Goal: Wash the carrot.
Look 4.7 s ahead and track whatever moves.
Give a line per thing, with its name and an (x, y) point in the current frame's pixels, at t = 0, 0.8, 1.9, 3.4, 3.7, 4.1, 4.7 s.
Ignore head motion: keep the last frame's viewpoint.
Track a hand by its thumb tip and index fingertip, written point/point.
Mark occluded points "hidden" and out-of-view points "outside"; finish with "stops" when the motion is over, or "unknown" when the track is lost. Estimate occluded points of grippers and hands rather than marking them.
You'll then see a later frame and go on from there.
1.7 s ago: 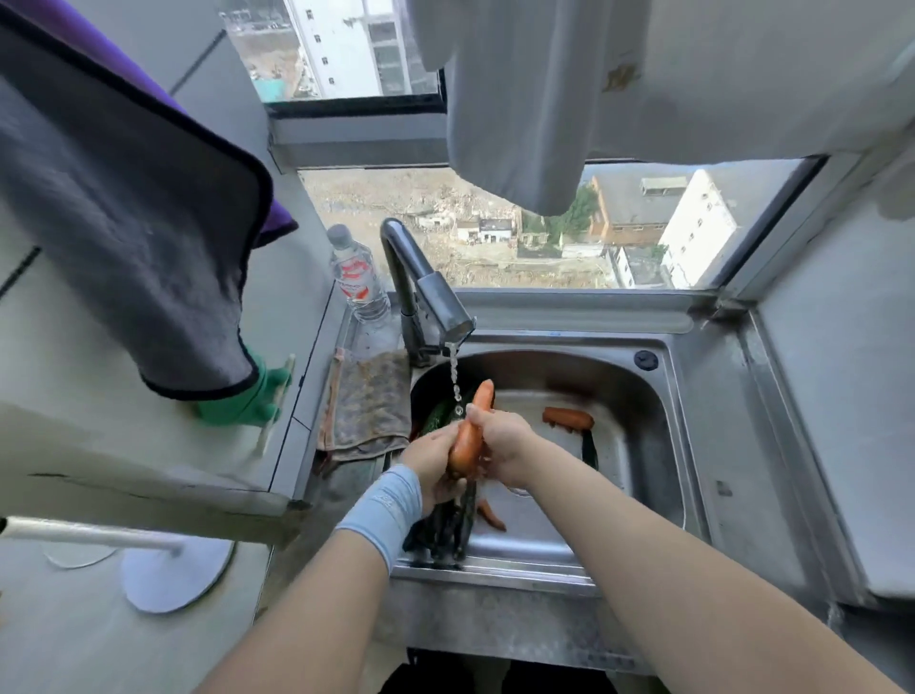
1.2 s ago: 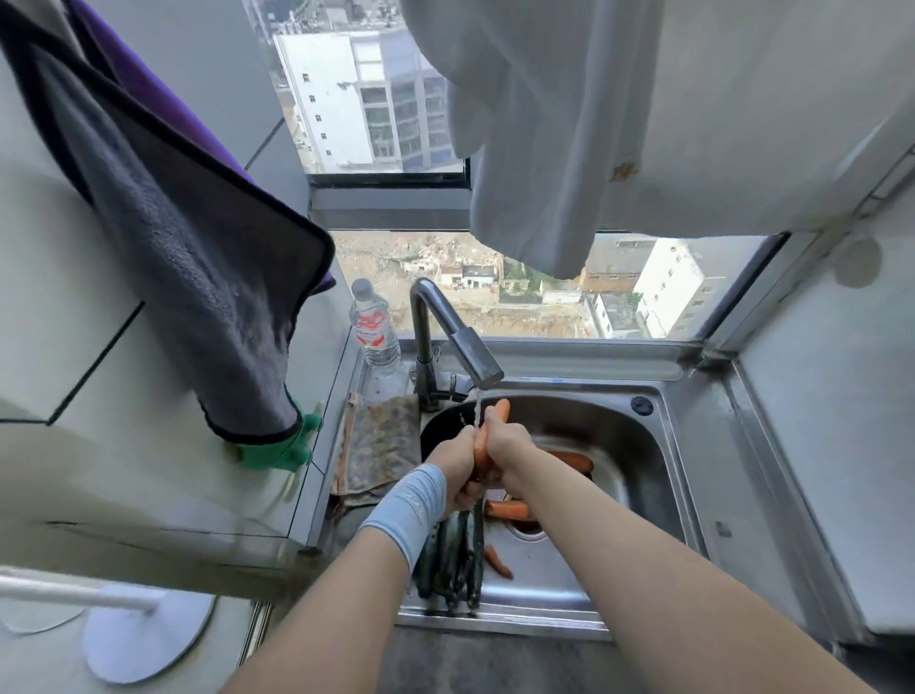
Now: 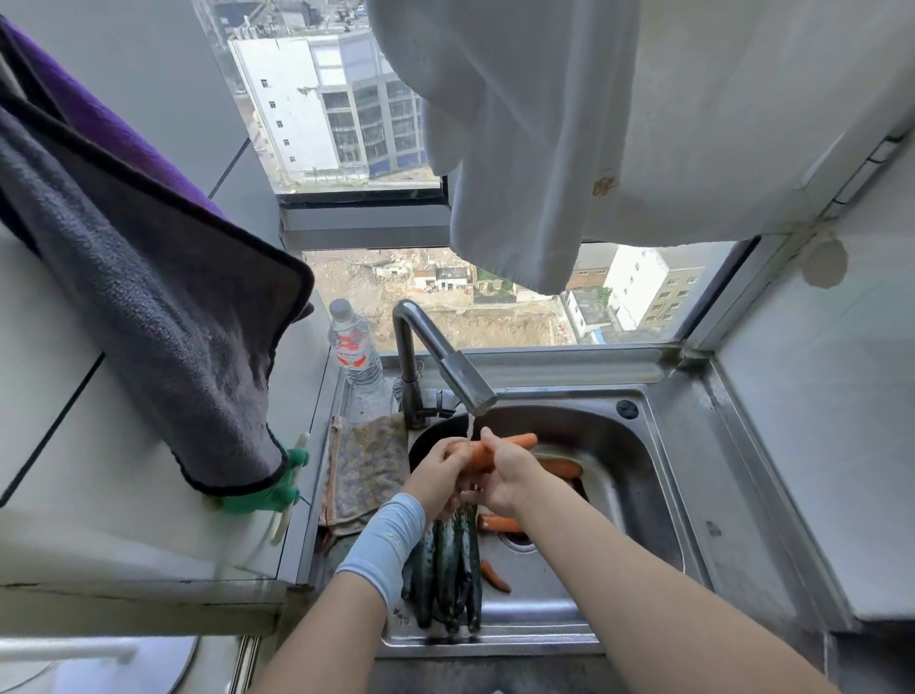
orange carrot: (490, 451) (503, 441) (487, 458) (475, 460) (470, 446) (445, 471) (462, 475)
left hand: (467, 444)/(475, 450) (475, 440)/(483, 457) (474, 437)/(484, 447) (462, 449)/(463, 495) (471, 500)/(470, 501) (462, 503)/(450, 505) (475, 518)/(465, 513)
right hand: (479, 433)/(459, 447) (479, 433)/(463, 444) (487, 435)/(468, 457) (463, 440)/(457, 451) (460, 419)/(464, 442) (449, 398)/(453, 427) (456, 423)/(462, 436)

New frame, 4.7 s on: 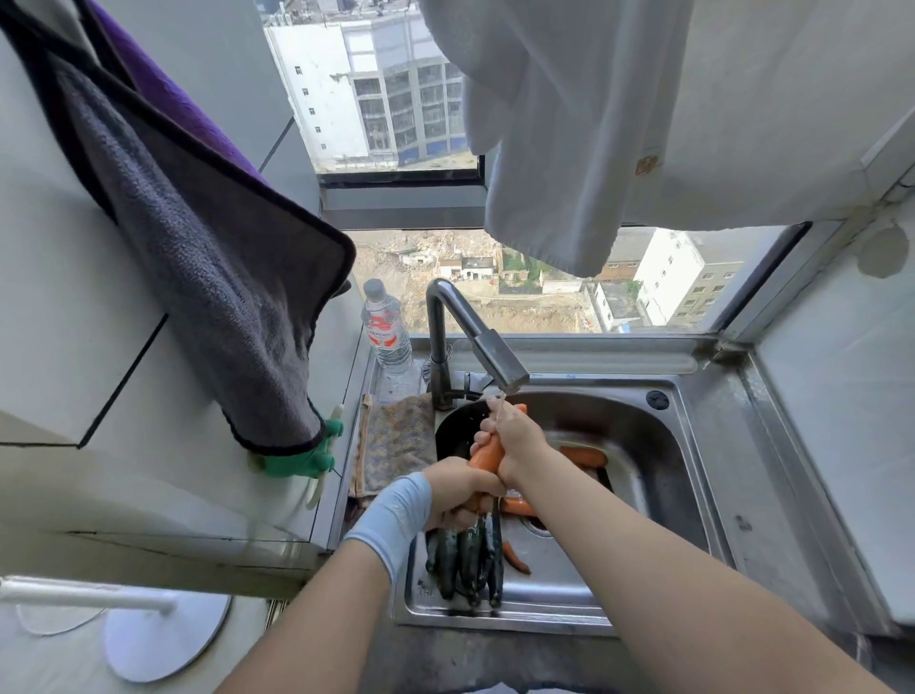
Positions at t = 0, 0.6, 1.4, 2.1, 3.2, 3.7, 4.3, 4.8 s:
orange carrot: (489, 454) (488, 458) (495, 439) (508, 437) (471, 432) (501, 468) (513, 463) (485, 453)
left hand: (501, 495)/(491, 490) (488, 456)/(509, 466) (491, 412)/(505, 417) (489, 412)/(492, 404) (465, 399)/(492, 421) (462, 401)/(482, 416) (469, 400)/(484, 411) (459, 397)/(484, 419)
right hand: (484, 403)/(491, 416) (484, 439)/(481, 459) (508, 457)/(501, 454) (528, 421)/(528, 462) (490, 419)/(487, 445) (499, 453)/(498, 474) (508, 421)/(509, 481) (479, 451)/(476, 461)

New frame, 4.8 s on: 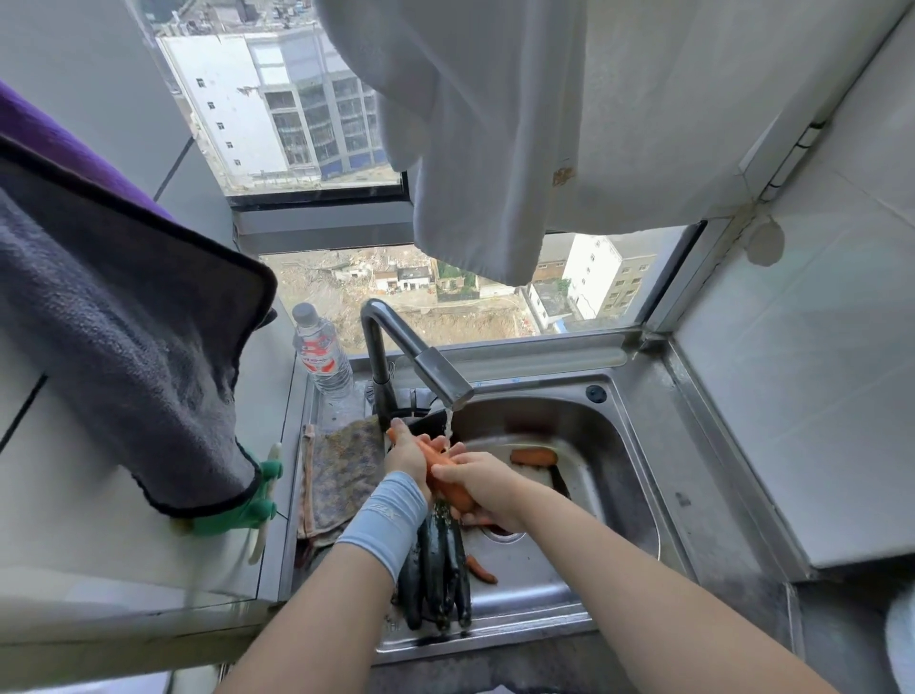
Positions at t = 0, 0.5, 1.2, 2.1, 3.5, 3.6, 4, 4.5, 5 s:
orange carrot: (439, 471) (423, 457) (452, 450) (450, 444) (529, 496) (536, 515) (533, 545) (522, 535) (522, 535)
orange carrot: hidden hidden hidden hidden (489, 478) (489, 478) (489, 478) (486, 475) (521, 484)
left hand: (406, 417)/(434, 436) (411, 420)/(434, 442) (453, 428)/(468, 448) (438, 438)/(458, 465) (503, 517)/(520, 516) (514, 522)/(532, 518) (498, 527)/(508, 513) (499, 503)/(493, 496) (518, 503)/(523, 520)
right hand: (432, 471)/(430, 481) (429, 439)/(430, 462) (449, 417)/(467, 430) (454, 415)/(434, 432) (538, 526)/(542, 525) (549, 538)/(551, 532) (532, 556)/(532, 543) (502, 488)/(499, 471) (522, 494)/(534, 506)

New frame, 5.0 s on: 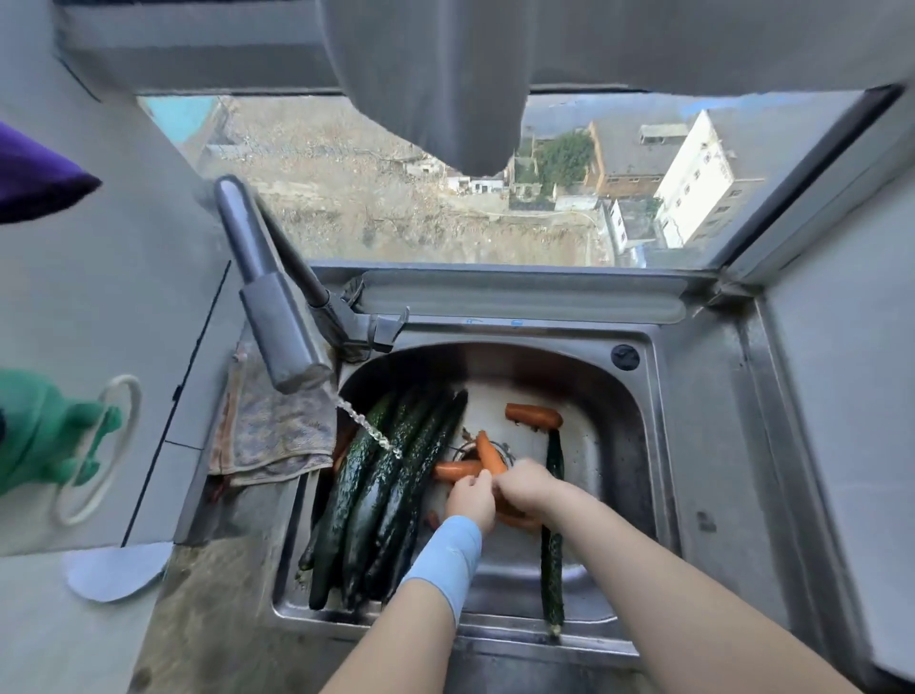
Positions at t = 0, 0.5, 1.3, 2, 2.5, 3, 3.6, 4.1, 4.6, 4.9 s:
orange carrot: (492, 458) (409, 433) (386, 409) (365, 426) (344, 472) (343, 458) (388, 434) (384, 402) (395, 390) (397, 386)
left hand: (489, 474)/(497, 490) (389, 466)/(418, 483) (361, 405)/(364, 460) (354, 425)/(370, 436) (365, 435)/(379, 453) (350, 440)/(370, 440) (382, 444)/(396, 458) (358, 393)/(370, 429) (346, 373)/(356, 425) (333, 372)/(355, 423)
right hand: (492, 467)/(502, 488) (393, 448)/(395, 465) (404, 369)/(390, 396) (405, 346)/(377, 362) (413, 338)/(372, 372) (396, 352)/(381, 354) (461, 350)/(413, 392) (417, 343)/(391, 379) (402, 348)/(393, 377) (401, 360)/(393, 369)

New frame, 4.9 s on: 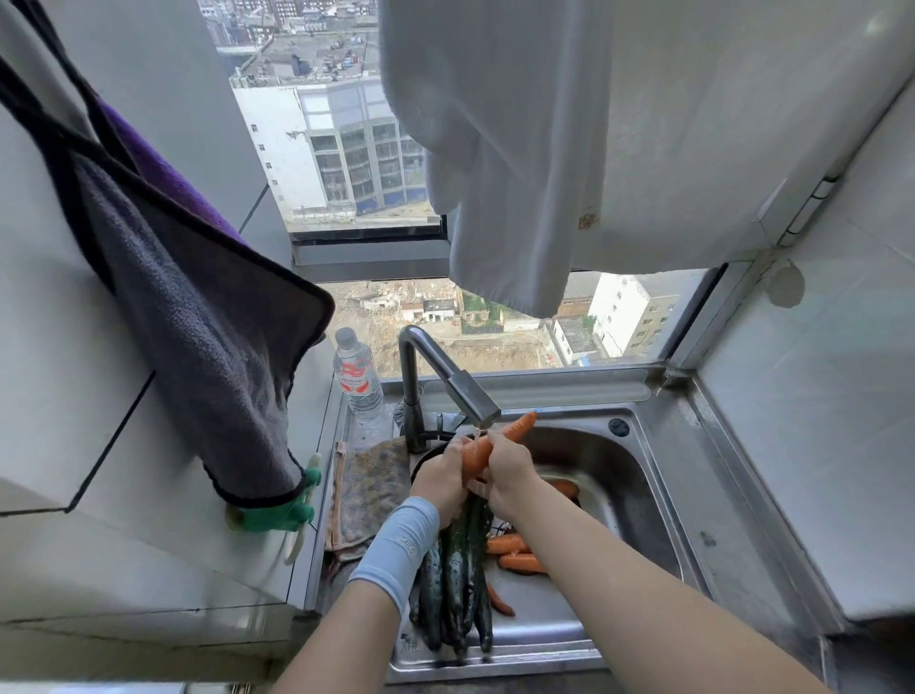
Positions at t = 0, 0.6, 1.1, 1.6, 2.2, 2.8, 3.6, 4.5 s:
orange carrot: (492, 446) (488, 451) (491, 450) (481, 459) (486, 457) (482, 478) (501, 479) (441, 465)
left hand: (454, 439)/(470, 473) (464, 446)/(476, 487) (477, 450)/(478, 482) (463, 453)/(481, 483) (472, 448)/(477, 487) (472, 455)/(473, 464) (446, 427)/(458, 421) (445, 452)/(453, 452)
right hand: (487, 432)/(475, 442) (497, 420)/(473, 439) (501, 422)/(471, 449) (484, 430)/(470, 452) (486, 428)/(467, 451) (471, 481)/(467, 481) (503, 459)/(492, 502) (468, 460)/(469, 460)

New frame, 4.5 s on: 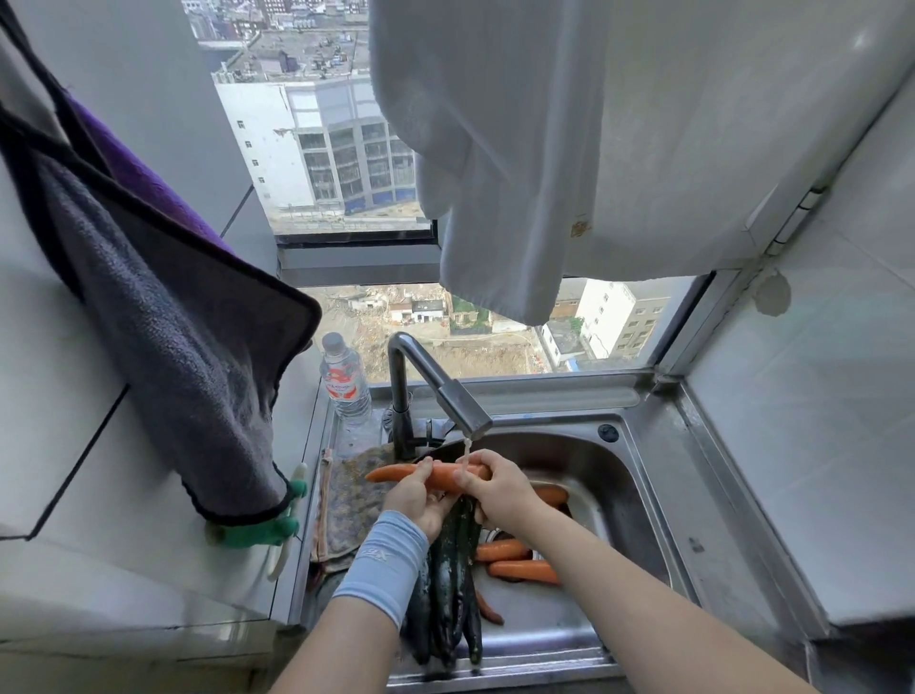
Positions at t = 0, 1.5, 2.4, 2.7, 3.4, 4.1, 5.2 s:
orange carrot: (430, 474) (483, 478) (475, 473) (481, 470) (472, 474) (490, 470) (446, 501)
left hand: (435, 461)/(443, 460) (478, 497)/(467, 487) (488, 494)/(465, 507) (478, 490)/(484, 492) (473, 491)/(458, 492) (501, 495)/(494, 483) (471, 505)/(455, 518)
right hand: (458, 470)/(459, 469) (525, 442)/(517, 448) (466, 441)/(468, 443) (475, 434)/(477, 433) (476, 435)/(489, 431) (497, 428)/(501, 428) (439, 444)/(457, 449)

